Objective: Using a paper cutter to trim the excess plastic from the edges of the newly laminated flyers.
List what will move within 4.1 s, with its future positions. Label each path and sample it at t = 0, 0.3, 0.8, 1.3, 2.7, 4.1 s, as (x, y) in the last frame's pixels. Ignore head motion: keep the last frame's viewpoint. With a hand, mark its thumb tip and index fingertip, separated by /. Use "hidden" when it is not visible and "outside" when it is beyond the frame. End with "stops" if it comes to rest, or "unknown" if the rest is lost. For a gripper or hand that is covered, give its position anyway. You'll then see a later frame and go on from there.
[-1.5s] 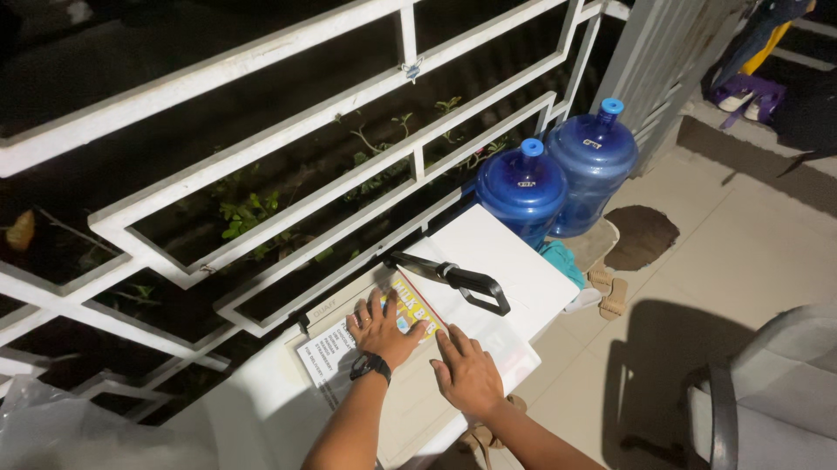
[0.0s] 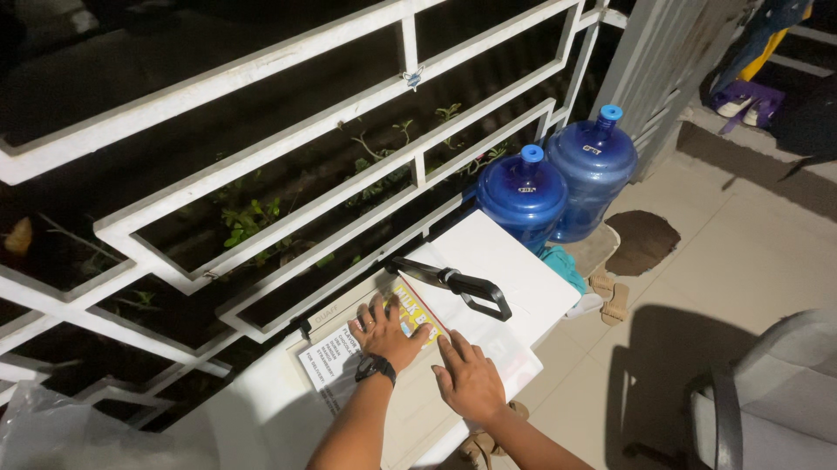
paper cutter's black blade arm with handle: (451, 281) (451, 281) (451, 281) (451, 281) (451, 281) (464, 312)
left hand: (426, 326)/(394, 298) (425, 324)/(398, 295) (421, 323)/(397, 295) (422, 324)/(397, 296) (422, 323)/(397, 294) (398, 333)/(398, 292)
right hand: (436, 368)/(441, 337) (438, 368)/(442, 340) (439, 368)/(442, 341) (439, 368)/(442, 342) (439, 368)/(443, 341) (492, 334)/(494, 324)

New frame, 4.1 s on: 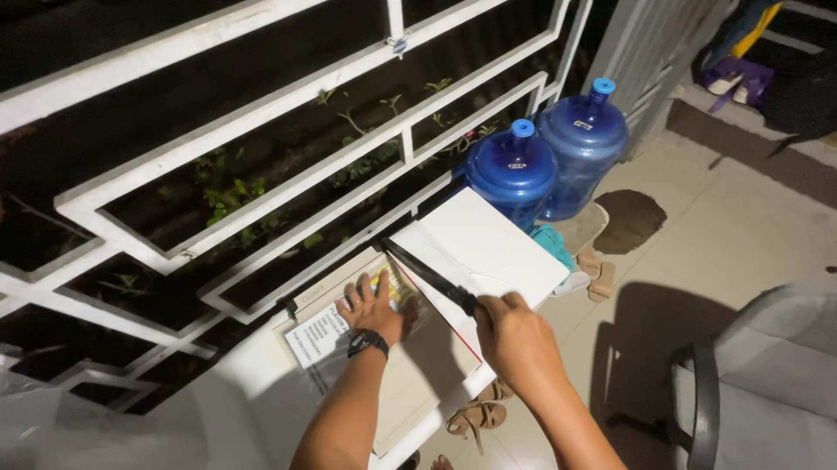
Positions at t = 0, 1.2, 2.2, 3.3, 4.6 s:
paper cutter's black blade arm with handle: (451, 291) (448, 316) (445, 316) (453, 313) (444, 319)
left hand: (386, 313)/(385, 272) (413, 298)/(385, 272) stops
right hand: (480, 313)/(482, 303) (489, 368)/(500, 373) (487, 370)/(495, 370) (491, 375)/(497, 373) (493, 384)/(497, 376)

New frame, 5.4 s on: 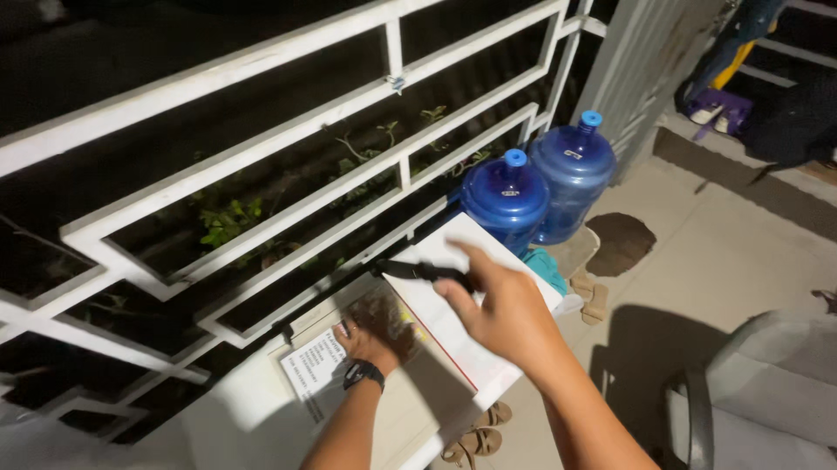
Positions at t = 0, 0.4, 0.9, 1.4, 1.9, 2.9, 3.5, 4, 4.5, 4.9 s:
laminated Milk Bar flyer: (349, 346) (366, 344) (349, 356) (313, 351) (346, 365) (388, 367) (406, 364) (403, 358) stops
paper cutter's black blade arm with handle: (434, 273) (414, 245) stops
left hand: (398, 336)/(378, 315) (358, 340)/(340, 322) (307, 422)/(304, 417) (304, 436)/(296, 421) (311, 450)/(320, 423) (367, 419)/(369, 407) (391, 410)/(387, 403) (371, 396)/(362, 395) (404, 335)/(388, 316) (408, 318)/(394, 296)
right hand: (452, 287)/(459, 244) (437, 342)/(441, 326) (430, 334)/(426, 335) (390, 316)/(389, 311) (387, 307)/(383, 308) (425, 337)/(415, 338) (438, 335)/(431, 328) (434, 329)/(426, 323) (432, 330)/(422, 324) (427, 335)/(425, 330)

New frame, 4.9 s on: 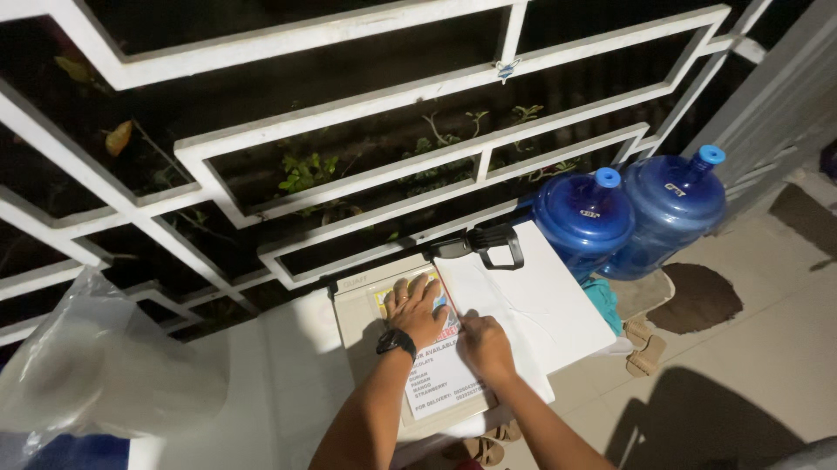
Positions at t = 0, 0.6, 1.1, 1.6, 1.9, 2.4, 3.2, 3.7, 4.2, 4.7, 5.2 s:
right hand: (458, 329)/(457, 324) (442, 372)/(445, 347) (441, 413)/(445, 381) (441, 413)/(445, 385) (457, 397)/(462, 371) (470, 373)/(470, 356) (475, 363)/(479, 367) stops

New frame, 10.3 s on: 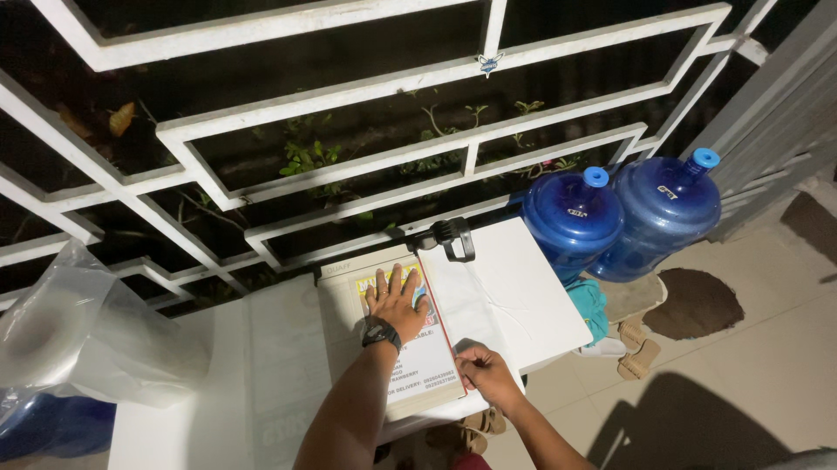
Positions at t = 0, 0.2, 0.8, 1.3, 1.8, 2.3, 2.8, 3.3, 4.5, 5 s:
paper cutter's black blade arm with handle: (441, 234) (441, 234) (441, 234) (441, 234) (441, 234) (441, 232) (451, 305) (455, 327) (453, 338) (452, 334)
left hand: (422, 297)/(415, 271) (422, 297)/(415, 271) (424, 299)/(416, 276) (433, 319)/(420, 279) (435, 349)/(416, 278) (425, 302)/(401, 272) (436, 349)/(417, 273) stops
right hand: (459, 363)/(457, 366) (460, 363)/(458, 366) (458, 362)/(458, 367) (460, 362)/(460, 366) (466, 346)/(465, 349) (457, 235)/(449, 214) (480, 350)/(478, 334) (494, 401)/(486, 383) (480, 424)/(482, 415) (476, 418)/(483, 420)

